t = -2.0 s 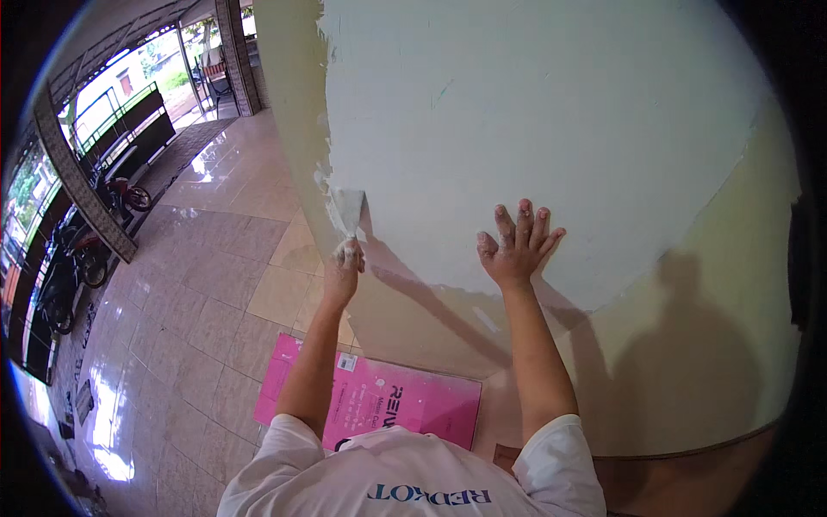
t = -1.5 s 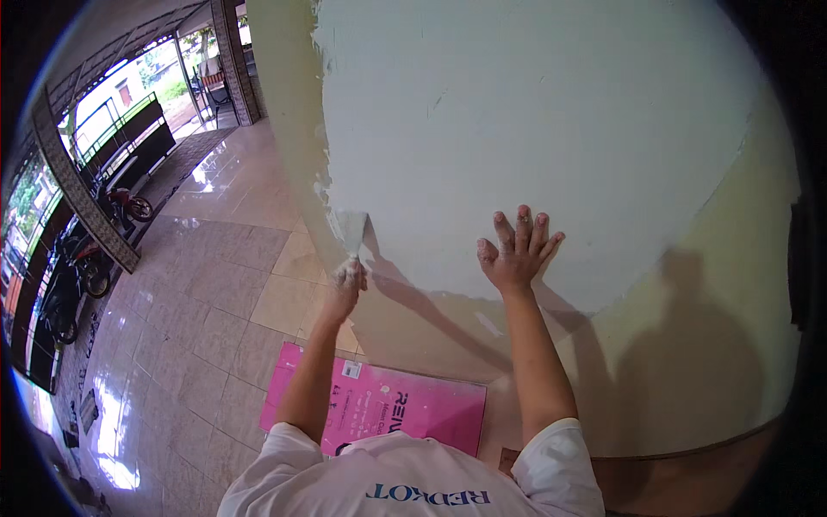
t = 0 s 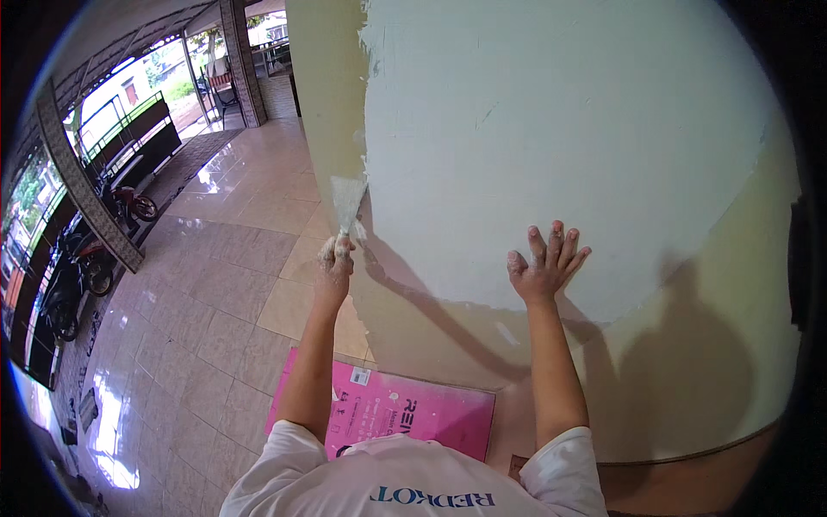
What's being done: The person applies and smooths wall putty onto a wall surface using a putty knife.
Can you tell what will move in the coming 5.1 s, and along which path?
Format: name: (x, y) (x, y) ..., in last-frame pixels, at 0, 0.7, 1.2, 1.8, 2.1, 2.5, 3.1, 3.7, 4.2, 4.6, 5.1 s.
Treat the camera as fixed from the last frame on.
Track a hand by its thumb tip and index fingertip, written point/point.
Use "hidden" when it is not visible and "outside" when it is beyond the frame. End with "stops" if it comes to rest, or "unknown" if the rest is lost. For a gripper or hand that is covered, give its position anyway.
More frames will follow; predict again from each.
putty knife with yellow handle: (345, 222) (353, 232) (350, 240) (361, 262) (361, 254) (369, 228) (385, 257) (393, 291) (408, 296) (440, 266) (457, 293)
left hand: (343, 238)/(352, 253) (353, 248)/(362, 261) (348, 256)/(359, 269) (362, 274)/(370, 285) (361, 272)/(370, 282) (371, 251)/(381, 262) (387, 269)/(391, 278) (391, 295)/(394, 306) (409, 305)/(409, 313) (439, 284)/(439, 294) (457, 306)/(453, 308)

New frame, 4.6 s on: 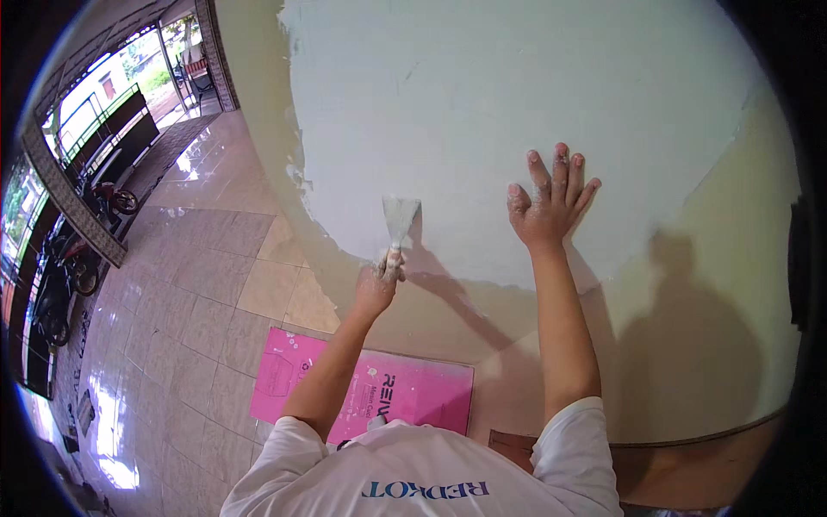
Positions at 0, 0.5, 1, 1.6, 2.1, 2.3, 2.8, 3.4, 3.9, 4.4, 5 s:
putty knife with yellow handle: (397, 238) (418, 265) (463, 281) (540, 309) (542, 300) (541, 314) (546, 307) (546, 307) (542, 303) (544, 309) (551, 309)
left hand: (395, 256)/(398, 266) (417, 279)/(416, 280) (457, 303)/(460, 297) (436, 228)/(440, 199) (437, 226)/(440, 198) (443, 229)/(446, 198) (438, 227)/(440, 194) (447, 225)/(459, 204) (454, 233)/(461, 205) (458, 242)/(465, 203) (467, 243)/(472, 202)
right hand: (517, 182)/(532, 150) (505, 194)/(518, 162) (463, 291)/(457, 286) (540, 308)/(526, 323) (542, 299)/(535, 299) (543, 309)/(539, 305) (548, 303)/(548, 297) (548, 305)/(551, 298) (546, 305)/(554, 296) (547, 303)/(545, 299) (555, 305)/(546, 309)

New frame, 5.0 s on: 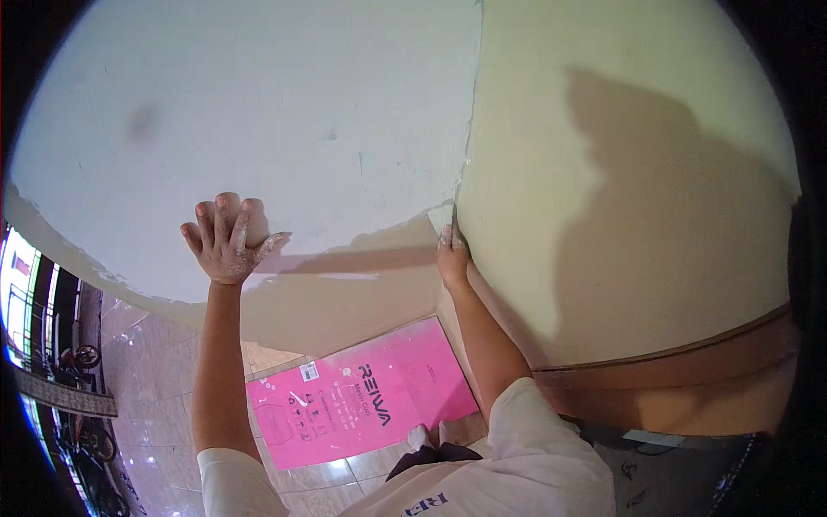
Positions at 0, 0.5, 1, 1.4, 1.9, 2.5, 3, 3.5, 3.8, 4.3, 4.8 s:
putty knife with yellow handle: (445, 230) (429, 209) (434, 220) (460, 213) (426, 221) (419, 239) (413, 241) (412, 244) (411, 245) (409, 245) (405, 241)
left hand: (278, 234)/(242, 199) (263, 242)/(230, 209) (275, 239)/(239, 204) stops
right hand: (443, 224)/(441, 232) (426, 211)/(419, 220) (434, 215)/(432, 214) (429, 214)/(424, 231) (425, 215)/(421, 227) (418, 231)/(416, 242) (412, 238)/(406, 254) (411, 241)/(409, 255) (409, 241)/(406, 257) (405, 240)/(403, 257) (399, 234)/(393, 251)

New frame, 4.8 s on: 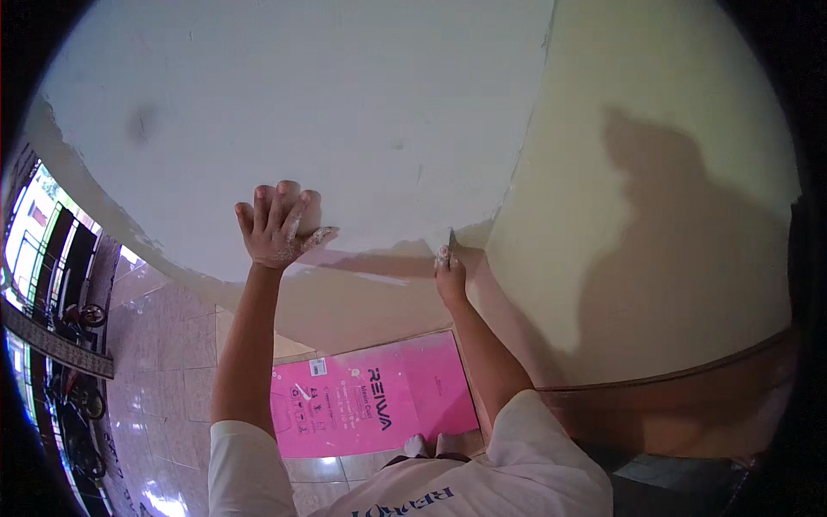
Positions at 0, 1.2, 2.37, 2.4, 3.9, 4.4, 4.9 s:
putty knife with yellow handle: (443, 253) (418, 260) (397, 265) (397, 269) (464, 255) (479, 236) (480, 228)
right hand: (440, 246)/(431, 261) (416, 255)/(410, 274) (397, 264)/(391, 282) (396, 266)/(392, 284) (468, 245)/(455, 262) (485, 230)/(473, 247) (484, 220)/(471, 236)

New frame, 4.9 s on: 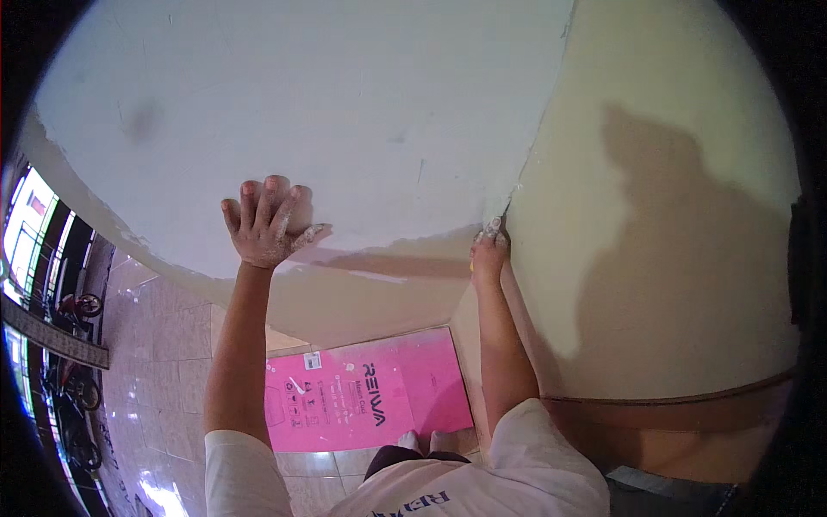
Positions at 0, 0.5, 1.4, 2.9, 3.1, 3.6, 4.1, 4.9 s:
putty knife with yellow handle: (490, 226) (499, 198) (439, 223) (390, 278) (387, 270) (372, 268) (364, 255) (346, 251)
left hand: (323, 225)/(297, 185) (322, 224)/(295, 183) (325, 225)/(300, 183) (268, 262)/(246, 230) (276, 258)/(254, 226) (268, 261)/(246, 231) (272, 261)/(248, 231) (330, 299)/(312, 267)
right hand: (494, 218)/(480, 234) (503, 195)/(485, 216) (438, 226)/(430, 244) (390, 284)/(388, 289) (385, 273)/(384, 274) (370, 271)/(370, 269) (361, 262)/(362, 264) (349, 255)/(353, 250)

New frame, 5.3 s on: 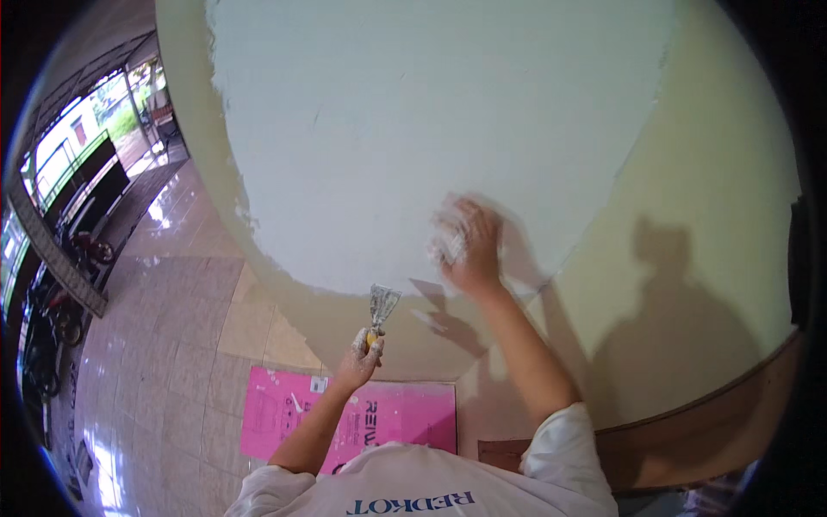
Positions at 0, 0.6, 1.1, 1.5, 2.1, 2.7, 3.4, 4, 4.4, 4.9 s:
putty knife with yellow handle: (376, 322) (376, 325) (378, 318) (380, 331) (392, 318) (386, 318) (363, 305) (339, 319) (323, 281) (281, 253)
left hand: (380, 340)/(383, 337) (374, 330)/(381, 337) (377, 321)/(384, 328) (379, 332)/(386, 338) (390, 321)/(397, 329) (385, 319)/(392, 326) (361, 310)/(371, 317) (338, 319)/(346, 327) (321, 290)/(331, 294) (281, 263)/(292, 266)
right hand: (435, 243)/(435, 220) (440, 156)/(432, 117) (428, 178)/(426, 139) unknown

